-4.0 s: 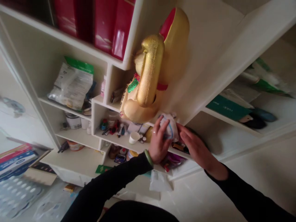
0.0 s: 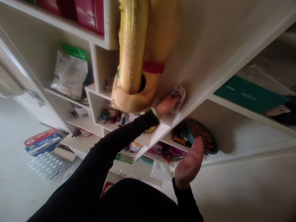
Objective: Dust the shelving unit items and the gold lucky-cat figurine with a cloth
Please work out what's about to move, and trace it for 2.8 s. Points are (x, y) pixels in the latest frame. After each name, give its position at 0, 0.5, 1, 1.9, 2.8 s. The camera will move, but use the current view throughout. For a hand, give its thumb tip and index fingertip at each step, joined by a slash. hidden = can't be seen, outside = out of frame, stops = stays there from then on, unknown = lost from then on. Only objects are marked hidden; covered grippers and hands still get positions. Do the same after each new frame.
light grey dusting cloth: hidden (186, 89) (180, 120) (179, 119) (206, 120)
right hand: (197, 158)/(200, 141) (198, 165)/(200, 148) (187, 157)/(188, 142) (189, 160)/(191, 144) (193, 125)/(206, 113)

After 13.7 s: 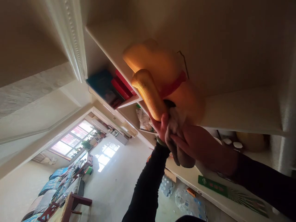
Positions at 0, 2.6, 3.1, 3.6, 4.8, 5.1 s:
light grey dusting cloth: (177, 136) hidden (208, 132) (218, 119) (227, 142) (182, 145)
gold lucky-cat figurine: (162, 85) (165, 85) (181, 83) (183, 86) (182, 86) (170, 94)
left hand: (161, 113)/(152, 105) (194, 117)/(167, 108) (193, 121)/(166, 107) (195, 122)/(173, 110) (197, 128)/(171, 113) (186, 152)/(175, 135)

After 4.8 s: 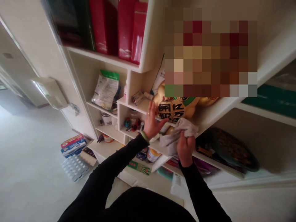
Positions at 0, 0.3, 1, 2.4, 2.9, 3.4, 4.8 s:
light grey dusting cloth: (178, 133) (162, 129) (162, 108) (158, 106) (158, 110) (154, 113) (171, 93)
gold lucky-cat figurine: (194, 86) (189, 86) (189, 86) (188, 81) (189, 81) (189, 81) (190, 76)
left hand: (168, 121)/(155, 102) (163, 135)/(161, 120) (167, 118)/(174, 114) (156, 93)/(158, 94) (158, 98)/(158, 94) (156, 106)/(156, 97) (182, 100)/(189, 91)

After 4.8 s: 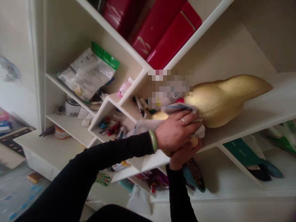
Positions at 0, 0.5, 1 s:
left hand: (194, 132)/(202, 124) (196, 136)/(202, 132) (195, 130)/(207, 126)

